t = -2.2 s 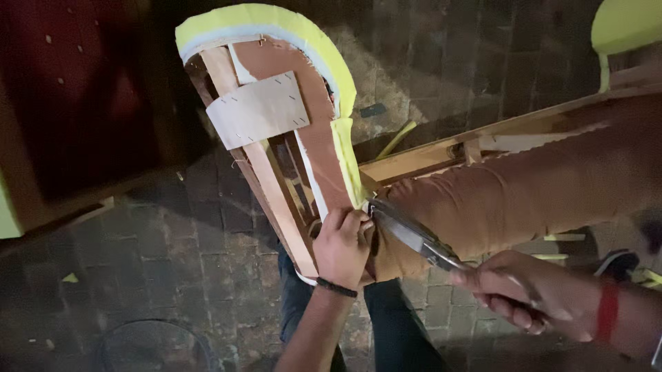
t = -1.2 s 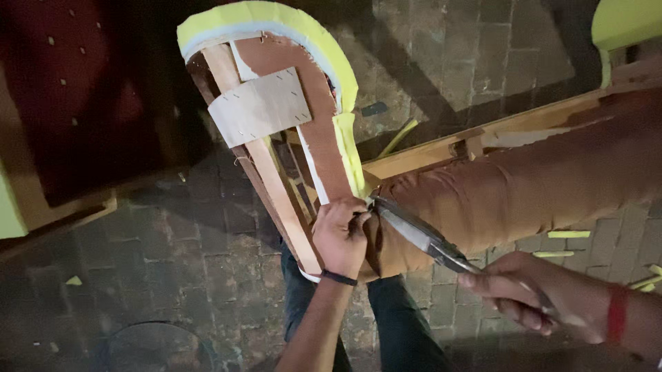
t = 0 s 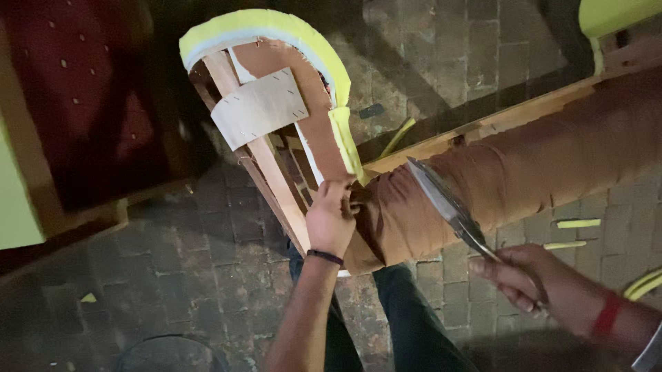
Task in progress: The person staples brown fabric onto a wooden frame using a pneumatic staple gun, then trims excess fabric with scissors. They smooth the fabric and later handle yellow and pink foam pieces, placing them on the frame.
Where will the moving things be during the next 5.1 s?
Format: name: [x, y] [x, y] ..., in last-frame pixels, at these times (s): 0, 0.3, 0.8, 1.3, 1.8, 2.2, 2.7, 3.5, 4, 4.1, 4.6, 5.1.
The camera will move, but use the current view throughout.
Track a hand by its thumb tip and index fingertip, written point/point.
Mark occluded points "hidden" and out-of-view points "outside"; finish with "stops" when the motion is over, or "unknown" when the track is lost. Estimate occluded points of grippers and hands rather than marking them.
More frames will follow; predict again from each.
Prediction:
large metal scissors: [468, 229] [434, 242] [436, 252] [489, 238] outside outside outside outside outside outside outside outside
left hand: [345, 201]/[352, 179] [359, 207]/[364, 189] [343, 191]/[349, 179] [332, 231]/[334, 216] [304, 278]/[309, 257] [443, 271]/[447, 252] outside outside outside outside outside outside
right hand: [472, 262]/[497, 285] [438, 277]/[449, 298] [434, 288]/[444, 312] [481, 287]/[490, 310] outside outside outside outside outside outside outside outside

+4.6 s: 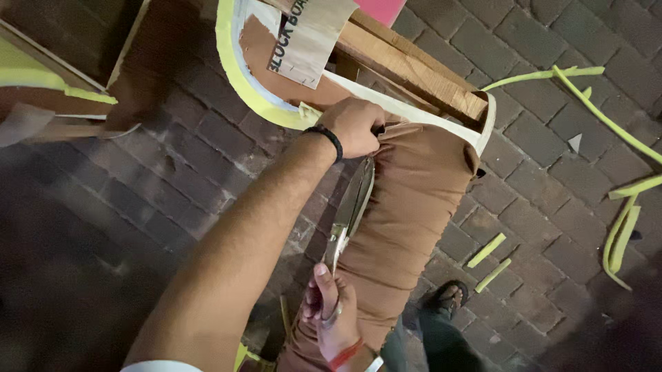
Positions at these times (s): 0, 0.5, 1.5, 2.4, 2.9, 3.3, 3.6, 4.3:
large metal scissors: [338, 236] [326, 228] [326, 227] [329, 216] [373, 252] [414, 226] [408, 223] [409, 184]
left hand: [371, 141]/[376, 132] [375, 124]/[376, 127] [370, 134]/[368, 122] [366, 124]/[365, 105] [363, 125]/[350, 117] [372, 148]/[355, 162] [367, 155]/[360, 153] [353, 159]/[355, 155]
right hand: [323, 267]/[316, 287] [305, 245]/[298, 266] [304, 250]/[295, 273] [301, 231]/[293, 254] [346, 282]/[348, 301] [387, 259]/[390, 280] [386, 253]/[391, 272] [387, 213]/[391, 230]

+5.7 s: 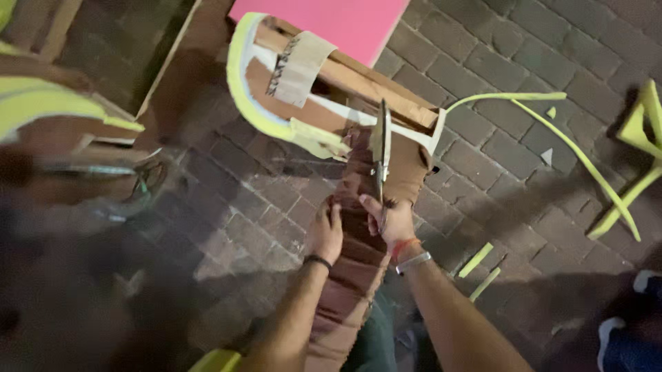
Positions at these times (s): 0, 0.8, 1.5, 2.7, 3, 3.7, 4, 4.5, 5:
large metal scissors: [381, 174] outside outside outside outside outside outside outside hidden
left hand: [340, 200]/[330, 192] outside outside outside outside outside outside outside outside
right hand: [364, 197]/[369, 211] outside outside outside outside outside outside outside outside

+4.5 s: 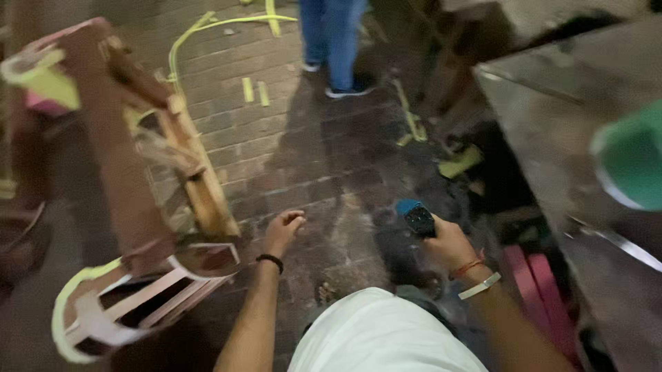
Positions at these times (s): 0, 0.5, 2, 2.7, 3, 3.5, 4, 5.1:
blue pneumatic staple gun: [420, 221] [265, 169] [76, 224] [80, 222] [78, 225] [76, 227] [76, 228] [77, 240]
left hand: [301, 218]/[303, 214] [196, 232]/[202, 232] [129, 246]/[128, 248] [140, 247]/[144, 247] [129, 250]/[134, 248] [138, 250]/[142, 248] [138, 252]/[145, 254] [123, 264]/[116, 267]
right hand: [420, 237]/[420, 220] [275, 185]/[283, 175] [98, 231]/[99, 222] [101, 226]/[104, 218] [99, 229]/[103, 222] [97, 231]/[101, 225] [96, 232]/[101, 226] [100, 244]/[103, 237]

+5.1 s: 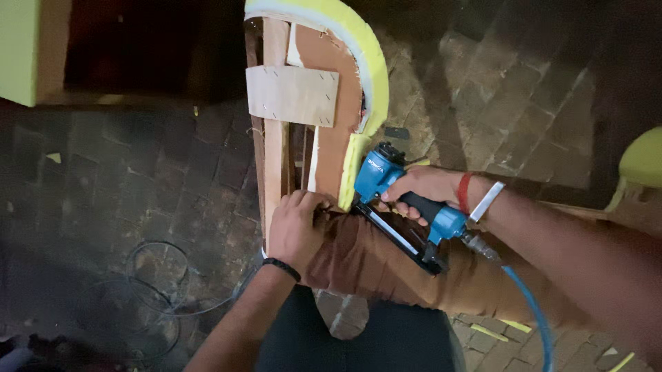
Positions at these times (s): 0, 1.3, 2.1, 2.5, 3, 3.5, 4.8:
blue pneumatic staple gun: [405, 202] [380, 276] [340, 272] [334, 291] [318, 331] [368, 367] outside
left hand: [321, 217]/[324, 202] [318, 222]/[308, 228] [308, 231]/[310, 229] [297, 225]/[300, 223] [279, 214]/[279, 210] [370, 280]/[385, 252] outside
right hand: [385, 196]/[393, 206] [355, 295]/[364, 295] [319, 280]/[328, 272] [313, 304]/[326, 311] [299, 349]/[315, 346] outside outside

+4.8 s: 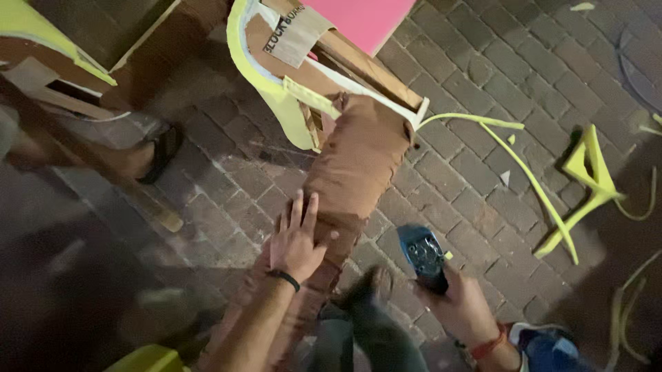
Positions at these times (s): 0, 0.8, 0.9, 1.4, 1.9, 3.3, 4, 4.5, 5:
blue pneumatic staple gun: [426, 260] [367, 85] [355, 82] [333, 98] [364, 85] [376, 123] [387, 112] [433, 151] [454, 175]
left hand: [333, 234]/[311, 194] [322, 138]/[326, 147] [323, 132]/[324, 145] [333, 134]/[337, 137] [310, 147]/[308, 150] [356, 108]/[353, 102] [349, 167]/[334, 147] [360, 178]/[347, 144] [363, 172]/[355, 140]
right hand: [413, 286]/[431, 281] [356, 97]/[365, 100] [342, 92]/[357, 96] [318, 111]/[335, 105] [353, 98]/[362, 105] [377, 141]/[389, 139] [383, 127]/[395, 123] [430, 168]/[442, 175] [441, 184]/[447, 182]

